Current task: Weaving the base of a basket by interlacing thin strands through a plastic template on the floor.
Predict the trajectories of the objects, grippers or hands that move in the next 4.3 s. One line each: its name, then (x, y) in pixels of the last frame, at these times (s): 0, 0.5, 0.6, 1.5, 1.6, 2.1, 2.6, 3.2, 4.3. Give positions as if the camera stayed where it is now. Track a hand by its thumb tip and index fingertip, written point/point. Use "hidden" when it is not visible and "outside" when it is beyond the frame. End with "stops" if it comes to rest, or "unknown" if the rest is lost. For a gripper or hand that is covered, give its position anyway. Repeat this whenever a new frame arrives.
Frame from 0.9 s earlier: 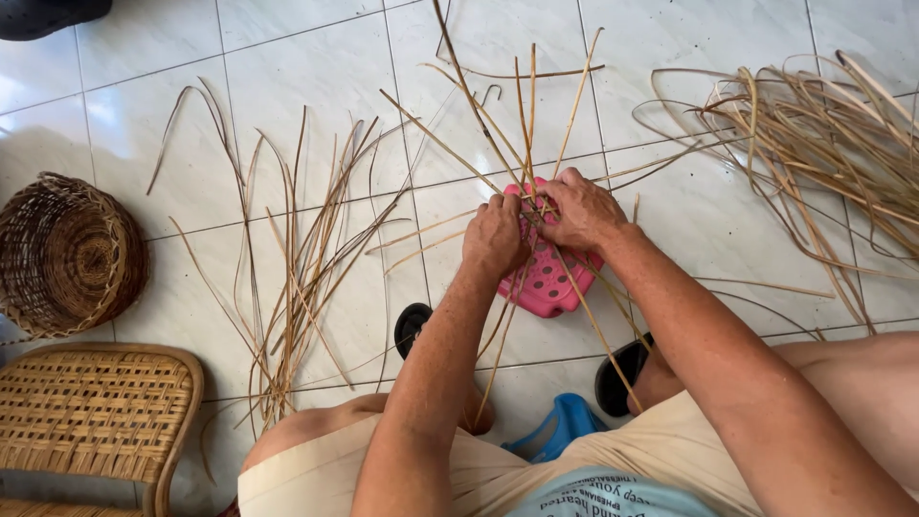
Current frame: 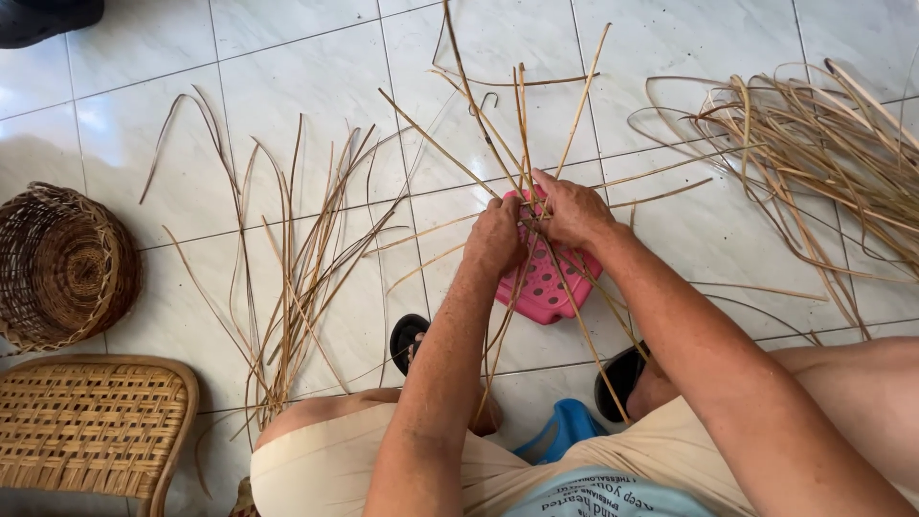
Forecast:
thin weaving strand: hidden hidden hidden hidden hidden hidden hidden (190, 290) (94, 362)
left hand: (518, 238)/(519, 211) (517, 242)/(518, 207) (517, 242)/(518, 206) (495, 303)/(478, 271) (497, 305)/(485, 283) (521, 274)/(504, 243) (417, 244)/(400, 237) (254, 337)/(242, 326) outside/(26, 229)
right hand: (529, 228)/(530, 174) (535, 226)/(527, 180) (535, 228)/(526, 183) (542, 249)/(543, 208) (542, 247)/(543, 208) (544, 241)/(550, 206) (540, 233)/(548, 199) (550, 229)/(553, 186) (539, 237)/(537, 204)

